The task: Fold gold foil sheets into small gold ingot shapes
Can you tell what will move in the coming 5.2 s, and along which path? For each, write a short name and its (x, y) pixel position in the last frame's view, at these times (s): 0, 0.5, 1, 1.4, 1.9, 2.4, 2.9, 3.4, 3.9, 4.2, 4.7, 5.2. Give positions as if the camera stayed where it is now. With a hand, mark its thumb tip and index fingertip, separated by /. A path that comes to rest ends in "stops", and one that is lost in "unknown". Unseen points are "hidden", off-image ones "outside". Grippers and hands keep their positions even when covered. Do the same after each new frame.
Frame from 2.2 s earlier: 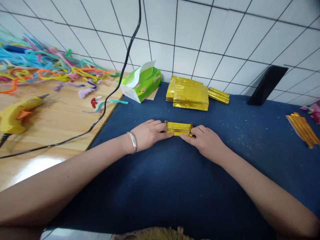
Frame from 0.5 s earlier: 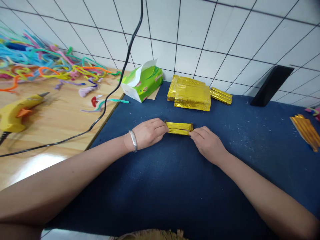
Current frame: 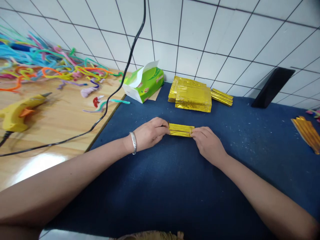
left hand: (164, 134)/(171, 133) (164, 134)/(168, 134) (165, 130)/(169, 130) (167, 126)/(170, 127) (170, 127)/(169, 126) (165, 132)/(170, 131) (167, 131)/(171, 129) (167, 130)/(168, 128) (169, 132)/(167, 133) (167, 131)/(165, 130) (169, 132)/(165, 132) (164, 130)/(169, 132)
right hand: (197, 138)/(191, 137) (197, 137)/(192, 136) (197, 135)/(193, 136) (196, 135)/(194, 136) (196, 136)/(195, 136) (196, 137)/(193, 135) (198, 137)/(196, 136) (198, 136)/(197, 134) (198, 136)/(199, 131) (199, 135)/(201, 133) (201, 134)/(203, 136) (198, 140)/(191, 138)

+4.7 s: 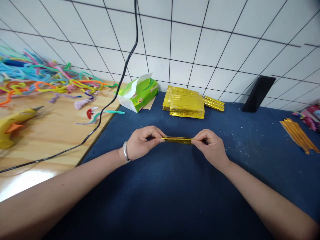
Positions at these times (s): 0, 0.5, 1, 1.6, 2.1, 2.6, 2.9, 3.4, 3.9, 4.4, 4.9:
left hand: (163, 140)/(160, 141) (158, 139)/(164, 140) (159, 141)/(164, 140) (166, 140)/(162, 139) (167, 147)/(172, 143) (171, 163)/(173, 142) (171, 163)/(174, 142) (172, 161)/(175, 141) (169, 155)/(169, 141) (166, 153)/(168, 141) (172, 159)/(176, 142)
right hand: (195, 140)/(197, 142) (193, 146)/(185, 144) (188, 150)/(183, 148) (187, 154)/(184, 149) (184, 158)/(181, 148) (177, 166)/(176, 143) (172, 167)/(174, 142) (171, 168)/(175, 143) (177, 169)/(182, 145) (180, 170)/(184, 147) (179, 170)/(184, 147)

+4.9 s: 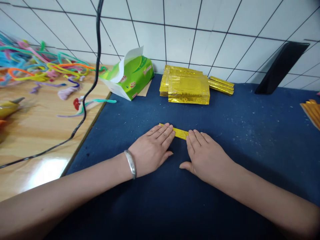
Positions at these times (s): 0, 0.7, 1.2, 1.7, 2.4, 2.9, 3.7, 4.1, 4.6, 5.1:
left hand: (173, 152)/(176, 133) (172, 149)/(175, 132) (167, 147)/(168, 130) (153, 134)/(163, 130) (156, 134)/(163, 130) (158, 134)/(164, 129) (159, 142)/(164, 131) (161, 133)/(160, 136) (161, 133)/(157, 133) (163, 134)/(161, 131)
right hand: (181, 164)/(187, 138) (176, 162)/(179, 135) (179, 160)/(182, 135) (197, 146)/(189, 137) (192, 141)/(189, 136) (193, 139)/(189, 135) (197, 130)/(192, 131) (191, 138)/(194, 140) (189, 139)/(190, 134) (189, 138)/(189, 133)

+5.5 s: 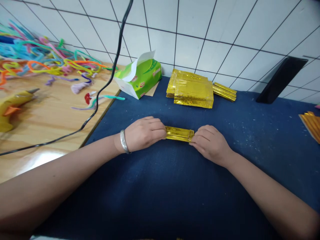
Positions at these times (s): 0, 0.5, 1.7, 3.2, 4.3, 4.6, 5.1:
gold foil strip: (179, 134) (177, 134) (178, 135) (175, 134) (175, 135) (179, 139) (181, 145)
left hand: (164, 138)/(164, 137) (163, 136)/(164, 138) (162, 136)/(164, 135) (167, 151)/(170, 141) (175, 146)/(174, 132) (175, 149)/(180, 135) (175, 150)/(183, 144)
right hand: (194, 143)/(193, 143) (192, 144)/(191, 145) (192, 140)/(198, 142) (200, 144)/(188, 142) (181, 169)/(172, 160) (198, 137)/(190, 129) (199, 136)/(186, 130)

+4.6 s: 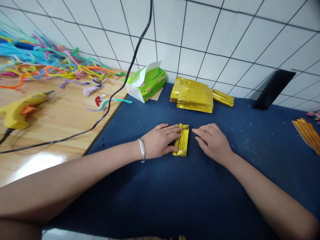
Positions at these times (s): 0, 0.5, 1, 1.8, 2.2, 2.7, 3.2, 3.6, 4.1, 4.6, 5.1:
left hand: (178, 149)/(183, 136) (178, 150)/(185, 145) (176, 143)/(179, 138) (167, 152)/(166, 147) (168, 146)/(165, 148) (170, 146)/(165, 148) (170, 144)/(166, 146) (169, 143)/(165, 144) (168, 146)/(169, 147) (168, 149)/(167, 149) (171, 139)/(168, 141)
right hand: (199, 138)/(192, 131) (199, 138)/(188, 132) (198, 137)/(193, 133) (196, 143)/(192, 139) (196, 143)/(192, 139) (197, 141)/(194, 140) (196, 140)/(198, 143) (195, 140)/(200, 144) (196, 140)/(193, 141) (197, 145)/(192, 144) (195, 137)/(195, 141)

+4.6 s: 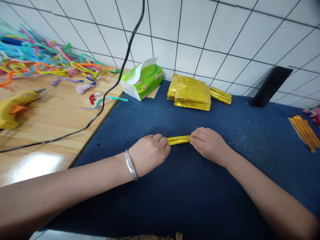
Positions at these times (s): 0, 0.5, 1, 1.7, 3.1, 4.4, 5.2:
gold foil strip: (178, 140) (178, 138) (178, 138) (181, 142) (198, 121) (200, 117) (200, 116)
left hand: (165, 147)/(164, 148) (168, 138)/(165, 139) (168, 139)/(164, 139) (173, 143)/(175, 138) (189, 120)/(193, 120) (191, 115)/(191, 117) (190, 115)/(192, 117)
right hand: (194, 143)/(189, 142) (192, 135)/(193, 139) (190, 138)/(188, 136) (192, 144)/(191, 144) (206, 127)/(202, 125) (210, 122)/(208, 123) (210, 121)/(208, 121)

